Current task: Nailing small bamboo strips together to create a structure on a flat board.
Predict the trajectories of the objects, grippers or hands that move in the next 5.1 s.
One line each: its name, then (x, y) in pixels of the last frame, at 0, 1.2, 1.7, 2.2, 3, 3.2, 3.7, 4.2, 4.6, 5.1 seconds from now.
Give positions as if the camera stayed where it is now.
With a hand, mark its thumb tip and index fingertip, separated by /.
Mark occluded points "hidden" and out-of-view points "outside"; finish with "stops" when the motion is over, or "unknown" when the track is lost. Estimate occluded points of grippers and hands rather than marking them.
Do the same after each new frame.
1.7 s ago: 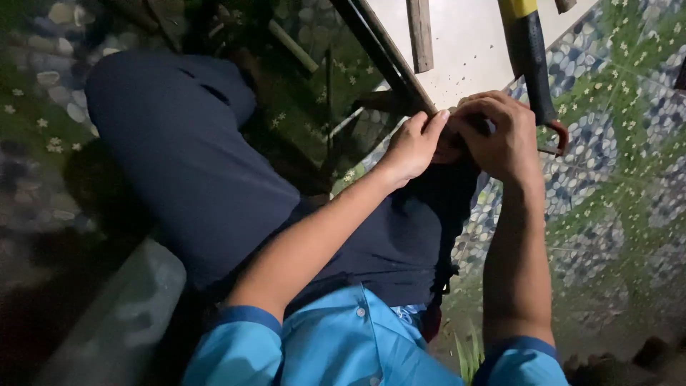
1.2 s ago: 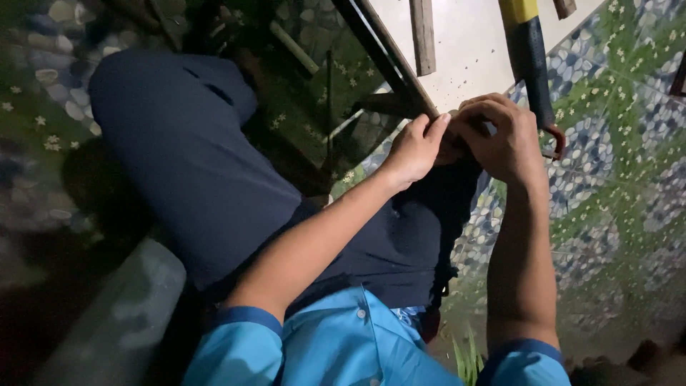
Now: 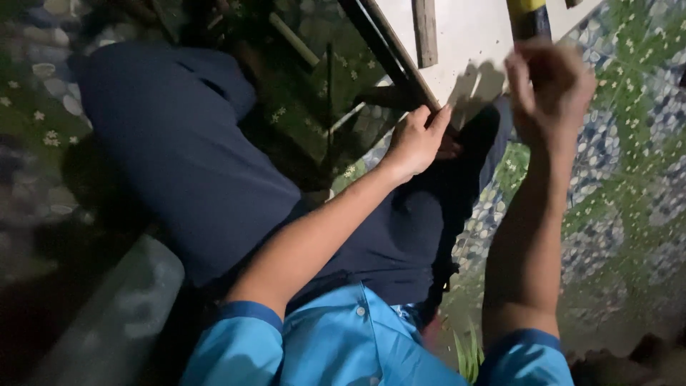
claw hammer with yellow and black handle: (531, 15) (531, 15) (570, 59) (548, 111) (517, 186) (509, 181) (487, 177) (491, 177) (489, 175) (496, 176)
left hand: (446, 107)/(425, 135) (450, 105)/(447, 116) (454, 106)/(435, 129) (441, 111)/(428, 131) (453, 103)/(445, 121) stops
right hand: (511, 57)/(516, 52) (432, 263)/(428, 235) (545, 37)/(566, 31) unknown

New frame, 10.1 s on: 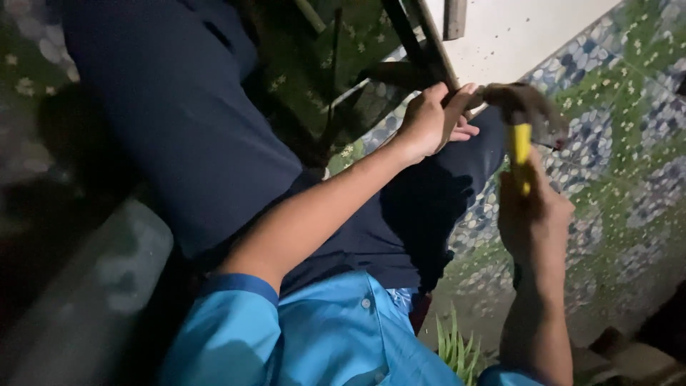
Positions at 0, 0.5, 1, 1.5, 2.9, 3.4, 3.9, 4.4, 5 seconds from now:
claw hammer with yellow and black handle: (521, 161) (530, 165) (519, 170) (514, 165) (522, 165) (511, 171) (526, 120) (502, 100) (531, 68)
left hand: (473, 86)/(457, 111) (475, 86)/(464, 112) (475, 85)/(460, 110) (471, 86)/(460, 110) (470, 87)/(460, 110) (471, 85)/(456, 109) (463, 97)/(458, 110) (463, 88)/(448, 114) (466, 85)/(445, 118)
right hand: (515, 179)/(531, 146) (517, 180)/(535, 146) (506, 183)/(523, 155) (506, 182)/(521, 156) (512, 180)/(529, 147) (501, 182)/(514, 153) (493, 128)/(499, 115) (470, 97)/(477, 96) (512, 73)/(510, 84)

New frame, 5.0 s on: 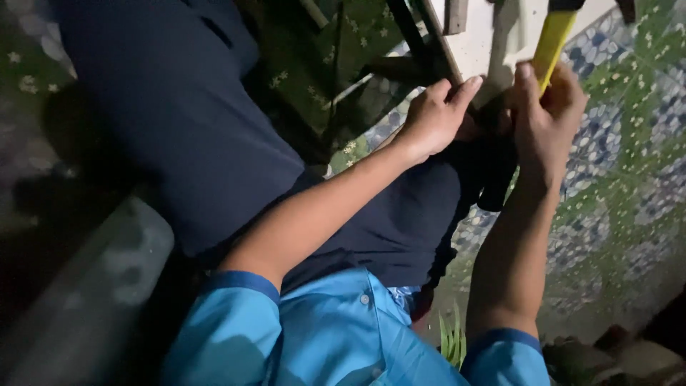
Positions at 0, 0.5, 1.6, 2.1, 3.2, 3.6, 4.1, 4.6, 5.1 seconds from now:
claw hammer with yellow and black handle: (543, 62) (536, 60) (548, 54) (542, 60) (520, 169) (521, 166) (512, 163) (521, 159) (528, 159)
left hand: (475, 80)/(453, 114) (478, 78)/(451, 114) (482, 77)/(447, 107) (482, 74)/(464, 106) (480, 74)/(474, 95) (482, 74)/(473, 109) (478, 74)/(475, 105) (477, 76)/(471, 107) (476, 77)/(469, 104)
right hand: (523, 68)/(520, 79) (494, 90)/(537, 59) (484, 77)/(497, 80) (525, 70)/(543, 59) (503, 177)/(535, 151) (505, 178)/(531, 149) (501, 179)/(526, 148) (512, 175)/(535, 147) (514, 177)/(543, 141)

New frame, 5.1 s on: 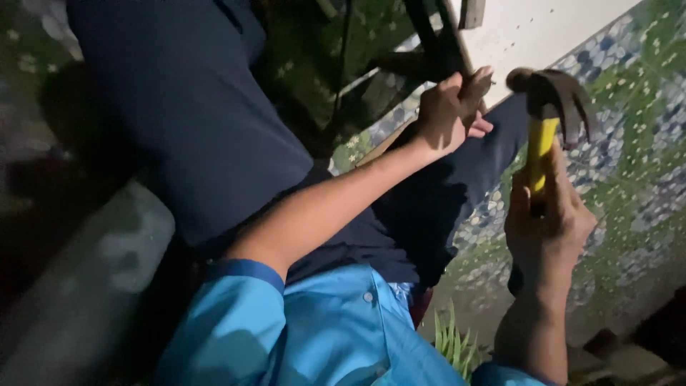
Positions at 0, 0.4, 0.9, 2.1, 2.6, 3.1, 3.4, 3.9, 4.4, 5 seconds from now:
claw hammer with yellow and black handle: (538, 161) (537, 164) (542, 158) (563, 53) (571, 60) (571, 60) (571, 60) (571, 60) (571, 60) (590, 113)
small metal nail: (493, 83) (494, 85) (497, 82) (495, 84) hidden hidden hidden hidden hidden (492, 98)
left hand: (488, 76)/(479, 103) (491, 75)/(478, 102) (491, 74)/(481, 108) (492, 77)/(472, 108) (494, 79)/(460, 111) (494, 79)/(458, 109) (493, 81)/(460, 109) (493, 80)/(456, 106) (490, 84)/(469, 108) (489, 85)/(474, 103)
right hand: (522, 179)/(554, 143) (522, 176)/(554, 145) (533, 160)/(559, 126) (552, 71)/(564, 60) (495, 90)/(504, 86) (508, 84)/(514, 85) (504, 86)/(513, 87) (511, 82)/(517, 89) (519, 84)/(529, 85) (567, 112)/(586, 108)

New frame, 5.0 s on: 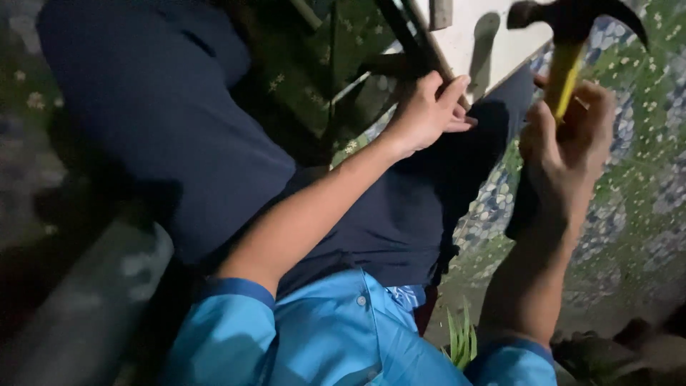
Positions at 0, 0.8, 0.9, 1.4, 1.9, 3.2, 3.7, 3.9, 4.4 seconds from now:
claw hammer with yellow and black handle: (557, 102) (519, 166) (520, 165) (516, 163) (515, 164) (513, 162) (521, 160) (513, 159) (523, 156)
right hand: (538, 102)/(557, 96) (514, 173)/(533, 144) (513, 173)/(536, 143) (510, 171)/(531, 142) (515, 175)/(527, 147) (508, 168)/(525, 144) (516, 168)/(534, 146) (514, 168)/(525, 144) (514, 157)/(544, 131)

